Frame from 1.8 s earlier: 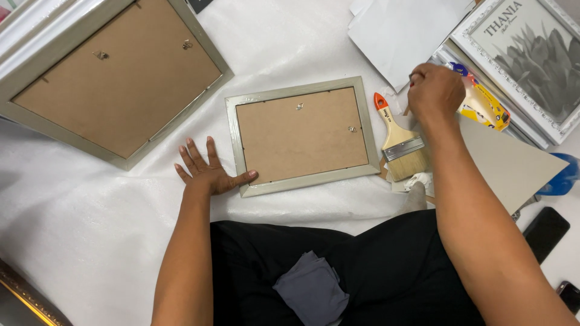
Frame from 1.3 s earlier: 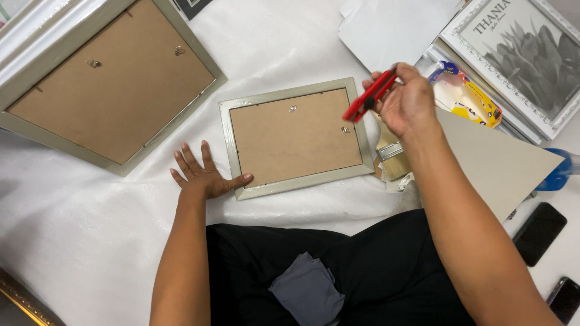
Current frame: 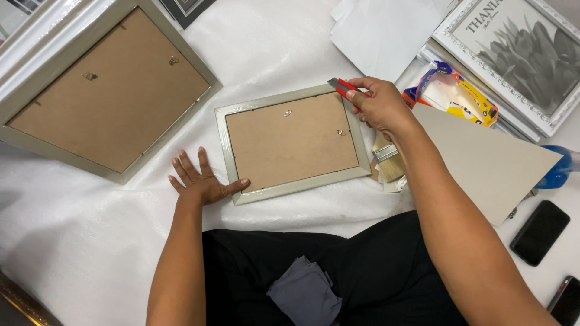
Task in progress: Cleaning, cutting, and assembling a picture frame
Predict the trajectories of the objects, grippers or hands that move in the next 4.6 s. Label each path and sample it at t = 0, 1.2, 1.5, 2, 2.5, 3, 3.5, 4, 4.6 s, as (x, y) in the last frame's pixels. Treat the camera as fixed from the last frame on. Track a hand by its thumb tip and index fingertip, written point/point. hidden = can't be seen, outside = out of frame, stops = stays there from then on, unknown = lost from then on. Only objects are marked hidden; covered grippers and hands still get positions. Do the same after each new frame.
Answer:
red utility knife: (352, 92) (358, 81) (365, 83) (357, 98) (363, 128) (367, 155) (256, 141) (236, 130) (241, 158)
left hand: (249, 179)/(200, 149) (249, 179)/(201, 149) (249, 179)/(201, 149) (248, 179)/(200, 149) (247, 179)/(199, 148) (247, 176)/(199, 148) (228, 158)/(201, 150) stops
right hand: (349, 92)/(350, 82) (364, 74)/(358, 65) (361, 91)/(361, 77) (365, 107)/(353, 95) (373, 136)/(360, 129) (375, 153)/(365, 155) (263, 146)/(250, 133) (242, 136)/(233, 124) (245, 165)/(237, 155)

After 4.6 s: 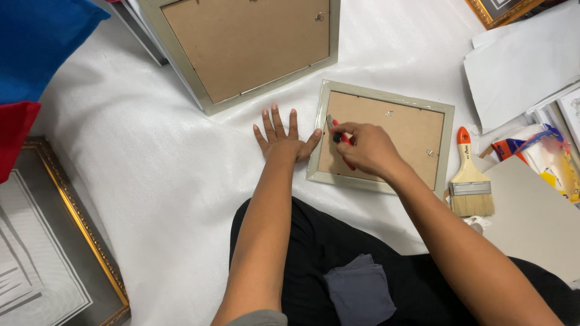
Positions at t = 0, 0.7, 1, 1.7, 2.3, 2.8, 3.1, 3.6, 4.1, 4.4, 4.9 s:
red utility knife: (340, 139) (365, 152) (377, 108) (383, 103) (457, 123) (476, 109) (516, 116) (535, 116) (518, 120) (456, 140) (436, 149)
left hand: (318, 128)/(291, 112) (325, 136)/(290, 112) (332, 157)/(291, 111) (330, 161)/(292, 110) (329, 164)/(288, 113) (327, 164)/(287, 113) (326, 163)/(286, 114) (324, 160)/(285, 112) (329, 129)/(292, 115) (324, 130)/(292, 130) (312, 138)/(296, 133)
right hand: (345, 147)/(335, 134) (376, 164)/(364, 152) (387, 124)/(375, 110) (397, 108)/(383, 110) (485, 141)/(454, 125) (499, 128)/(482, 113) (539, 128)/(517, 115) (558, 120)/(536, 123) (516, 128)/(515, 116) (449, 154)/(452, 158) (427, 156)/(443, 176)

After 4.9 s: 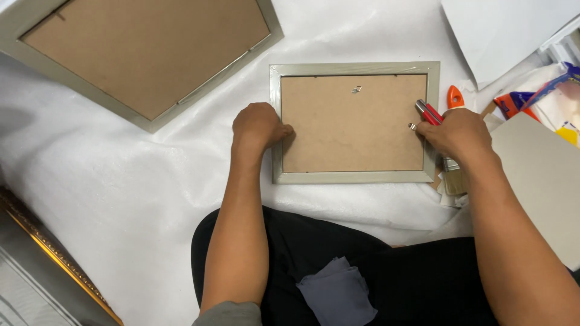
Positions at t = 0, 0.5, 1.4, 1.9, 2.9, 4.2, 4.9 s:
red utility knife: (430, 114) (427, 112) (421, 111) (431, 108) (413, 100) (408, 109) (408, 108)
left hand: (285, 134)/(268, 132) (285, 135)/(270, 134) (280, 126)/(268, 124) (278, 126)/(268, 123) (313, 167)/(316, 167) (393, 174)/(393, 166) (273, 127)/(260, 126)
right hand: (420, 126)/(442, 143) (420, 126)/(439, 141) (422, 129)/(425, 128) (421, 129)/(420, 132) (412, 115)/(421, 117) (411, 123)/(418, 126) (412, 121)/(422, 115)

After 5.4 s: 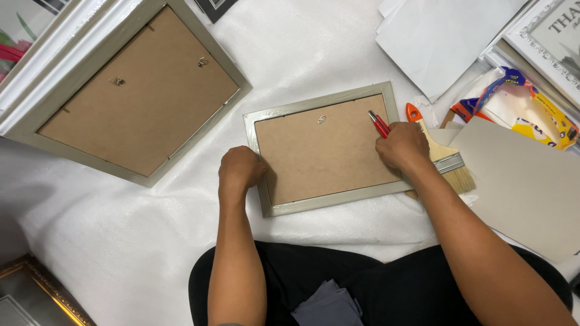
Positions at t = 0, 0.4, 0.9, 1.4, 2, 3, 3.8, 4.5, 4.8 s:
red utility knife: (381, 126) (386, 120) (399, 117) (402, 116) (445, 98) (525, 67) (486, 67) (471, 76) (476, 72)
brown backing board: (327, 149) (327, 149) (326, 149) (327, 151) (361, 141) (284, 25) (325, 42) stops
left hand: (263, 172)/(251, 167) (259, 171)/(252, 167) (256, 173)/(252, 168) (256, 173)/(252, 168) (262, 153)/(247, 171) (235, 90)/(233, 79) (304, 150)/(282, 133) (320, 183)/(313, 189) (319, 183)/(307, 188)
right hand: (386, 144)/(390, 134) (386, 139)/(394, 135) (392, 131)/(393, 131) (393, 128)/(394, 127) (423, 103)/(422, 107) (505, 54)/(488, 56) (469, 73)/(470, 65) (455, 82)/(451, 81) (460, 82)/(452, 78)

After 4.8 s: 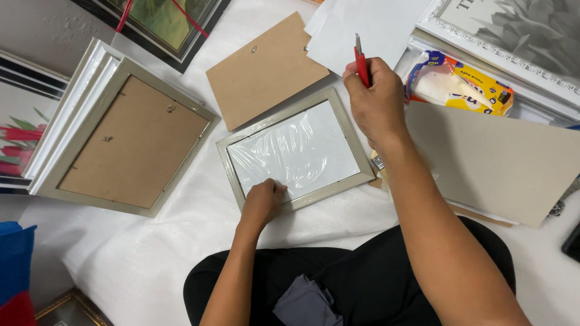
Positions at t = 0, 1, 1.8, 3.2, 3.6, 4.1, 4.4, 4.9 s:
red utility knife: (362, 66) (350, 68) (343, 78) (306, 154) (317, 179) (330, 185) (304, 203) (309, 190)
clear plastic film: (292, 151) (267, 101) (255, 82) (261, 101) stops
left hand: (285, 188)/(278, 196) (220, 79)/(214, 70) (283, 108)/(277, 78) outside/(331, 283) (347, 325)/(334, 287) outside/(330, 291) outside/(332, 300) outside/(319, 285)
right hand: (351, 78)/(347, 76) (339, 76)/(337, 79) (333, 87)/(335, 84) (314, 166)/(317, 159) (330, 194)/(330, 185) (343, 203)/(342, 187) (314, 219)/(317, 207) (303, 204)/(308, 194)

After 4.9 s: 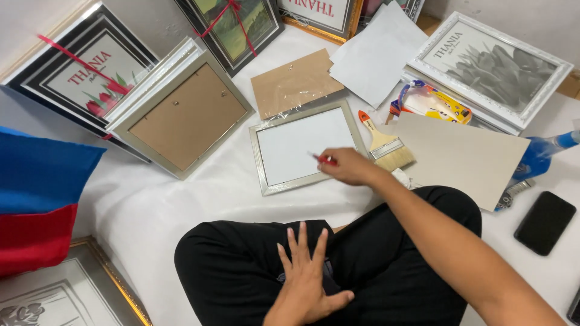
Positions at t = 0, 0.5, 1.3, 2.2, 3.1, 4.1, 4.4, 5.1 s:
red utility knife: (324, 160) (313, 191) (335, 195) stops
white paper sheet: (301, 145) (301, 145) (301, 145) (296, 134) (294, 87) (330, 63) (367, 42) (409, 24)
left hand: (348, 297)/(324, 231) (280, 143)/(265, 123) (307, 173)/(280, 157) (301, 165)/(277, 155) (269, 129)/(269, 127) (289, 115)/(288, 115) (325, 95)/(323, 98) (393, 122)/(375, 135)
right hand: (320, 166)/(323, 165) (324, 198)/(319, 189) (327, 161)/(349, 138) (331, 148)/(327, 137) (338, 94)/(345, 117) (328, 96)/(327, 93) (339, 84)/(335, 82) (345, 81)/(339, 86)

